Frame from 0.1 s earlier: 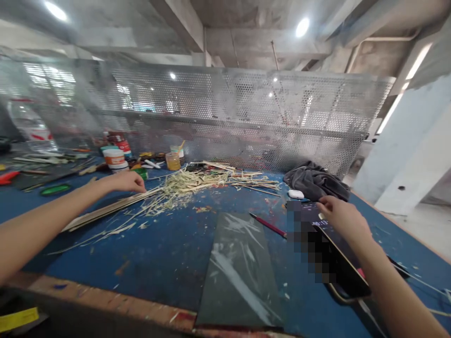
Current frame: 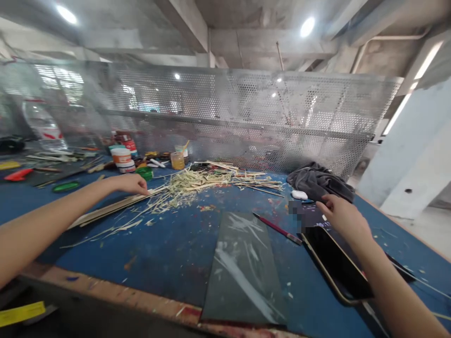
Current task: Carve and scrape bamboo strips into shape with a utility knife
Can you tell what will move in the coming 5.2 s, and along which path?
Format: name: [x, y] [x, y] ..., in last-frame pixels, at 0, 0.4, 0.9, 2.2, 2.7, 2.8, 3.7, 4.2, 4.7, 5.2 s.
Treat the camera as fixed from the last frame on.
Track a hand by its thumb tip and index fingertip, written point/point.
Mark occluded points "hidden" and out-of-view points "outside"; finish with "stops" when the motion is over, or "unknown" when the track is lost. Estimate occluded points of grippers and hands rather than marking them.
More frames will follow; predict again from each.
red-handled craft knife: [277, 228] [277, 228] [277, 228] [264, 209] [253, 221] [253, 220] [236, 251] [228, 242] [229, 252] [234, 299]
wide green bamboo strip: [114, 207] [119, 206] hidden [229, 232] [244, 260] [244, 260] [207, 278] [224, 291] [226, 299] [227, 301]
right hand: [318, 204]/[320, 201] [312, 205]/[312, 202] [309, 206]/[307, 205] [274, 217]/[265, 215] [259, 223]/[256, 225] [258, 224]/[254, 224] [240, 252]/[251, 264] [235, 244]/[247, 250] [236, 258]/[251, 262] [242, 308]/[257, 311]

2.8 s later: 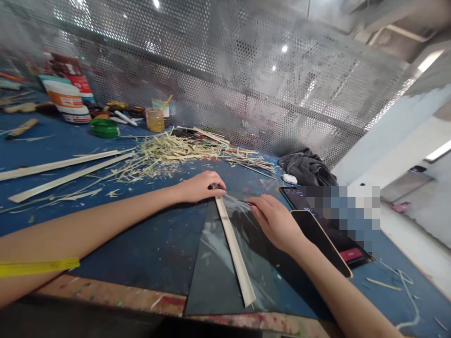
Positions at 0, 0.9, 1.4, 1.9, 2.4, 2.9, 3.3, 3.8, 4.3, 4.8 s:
red-handled craft knife: [252, 204] [230, 239] [217, 225] [218, 237] [222, 289] outside [216, 211] [218, 219] [218, 230] [225, 270]
wide green bamboo strip: [233, 245] [191, 271] [208, 279] [210, 286] [211, 287] [211, 281] stops
left hand: [225, 193]/[225, 191] [234, 196]/[211, 201] [227, 197]/[214, 206] [225, 199]/[217, 205] [226, 199]/[218, 203] [226, 198]/[217, 204] stops
right hand: [252, 207]/[245, 206] [230, 237]/[240, 248] [222, 225]/[233, 231] [222, 241]/[237, 244] [227, 293]/[242, 295] outside [220, 212]/[232, 214] [220, 220]/[233, 223] [221, 234]/[236, 236] [226, 274]/[242, 271]

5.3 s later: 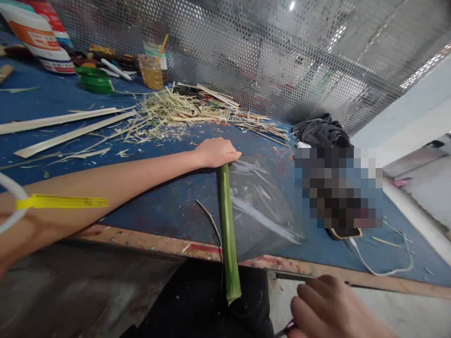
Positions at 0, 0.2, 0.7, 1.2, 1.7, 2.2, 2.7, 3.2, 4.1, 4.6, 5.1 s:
red-handled craft knife: [289, 327] [313, 225] [290, 181] [250, 180] [242, 184] [243, 170] [244, 177] [242, 210] [257, 228] [254, 291] [277, 269]
wide green bamboo strip: [228, 225] [245, 202] [277, 190] [227, 222] [228, 225] [226, 230] [228, 233] [228, 231] [236, 229] [238, 224] [237, 219]
left hand: [241, 155]/[223, 162] [245, 137]/[227, 143] [257, 127]/[251, 143] [258, 148]/[237, 158] [255, 153]/[238, 160] [255, 150]/[239, 159] [256, 154]/[240, 162] [255, 152]/[239, 160] [255, 151]/[238, 158] [255, 151]/[238, 156] [252, 147]/[237, 152]
right hand: [288, 330]/[309, 335] [305, 253]/[308, 244] [272, 192]/[274, 196] [254, 177]/[262, 188] [244, 186]/[254, 197] [245, 170]/[254, 176] [245, 180]/[254, 188] [244, 212]/[257, 220] [252, 227]/[266, 242] [251, 300]/[268, 298] [266, 275]/[286, 288]

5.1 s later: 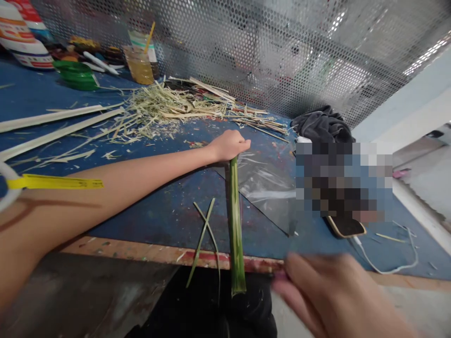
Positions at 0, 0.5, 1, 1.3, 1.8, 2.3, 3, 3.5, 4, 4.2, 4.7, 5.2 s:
red-handled craft knife: [279, 275] [238, 167] [238, 170] [238, 168] [241, 204] [252, 194] [236, 183] [254, 274] [264, 234] [242, 171] [242, 200] [241, 184]
wide green bamboo strip: [236, 220] [234, 223] [234, 224] [236, 230] [238, 229] [232, 219] [233, 221] [235, 219] [234, 210] [236, 219] [238, 224] [235, 210]
left hand: [250, 143]/[233, 148] [250, 139]/[231, 148] [250, 146]/[235, 155] [250, 148]/[235, 159] [250, 151]/[235, 160] [249, 139]/[232, 154] [248, 137]/[231, 153] [251, 139]/[233, 154] [246, 135]/[230, 150] [249, 146]/[235, 156] [248, 147]/[236, 158] [248, 140]/[231, 148]
right hand: [268, 284]/[290, 294] [239, 167]/[252, 172] [239, 171]/[252, 176] [241, 170]/[252, 175] [243, 206]/[257, 210] [255, 194]/[268, 203] [237, 183]/[249, 191] [251, 281]/[266, 281] [260, 241]/[276, 250] [245, 173]/[258, 177] [242, 202]/[257, 208] unknown

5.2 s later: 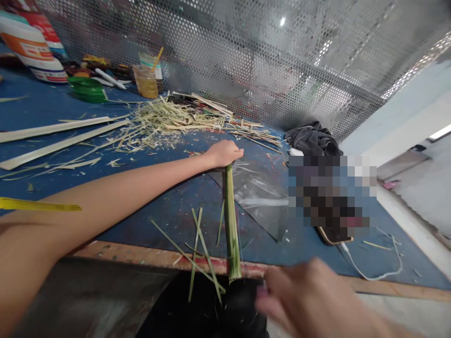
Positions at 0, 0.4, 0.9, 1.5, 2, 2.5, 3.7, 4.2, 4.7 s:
red-handled craft knife: [237, 193] [236, 182] [239, 187] [242, 197] [248, 237] hidden hidden [239, 185] [247, 224]
wide green bamboo strip: [231, 219] [233, 226] [237, 234] [241, 237] [240, 232] [234, 216] hidden [242, 221] [244, 221]
left hand: [244, 152]/[228, 160] [244, 154]/[231, 165] [245, 157]/[234, 168] [245, 158]/[237, 165] [245, 157]/[236, 166] [245, 152]/[232, 164] unknown

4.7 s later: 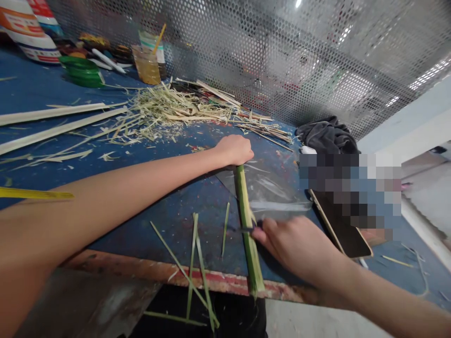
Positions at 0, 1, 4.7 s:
red-handled craft knife: [254, 230] [247, 173] [275, 177]
wide green bamboo strip: [248, 223] [250, 228] [283, 197]
right hand: [255, 235]/[270, 241] [248, 174]/[260, 182] [270, 183]/[274, 185]

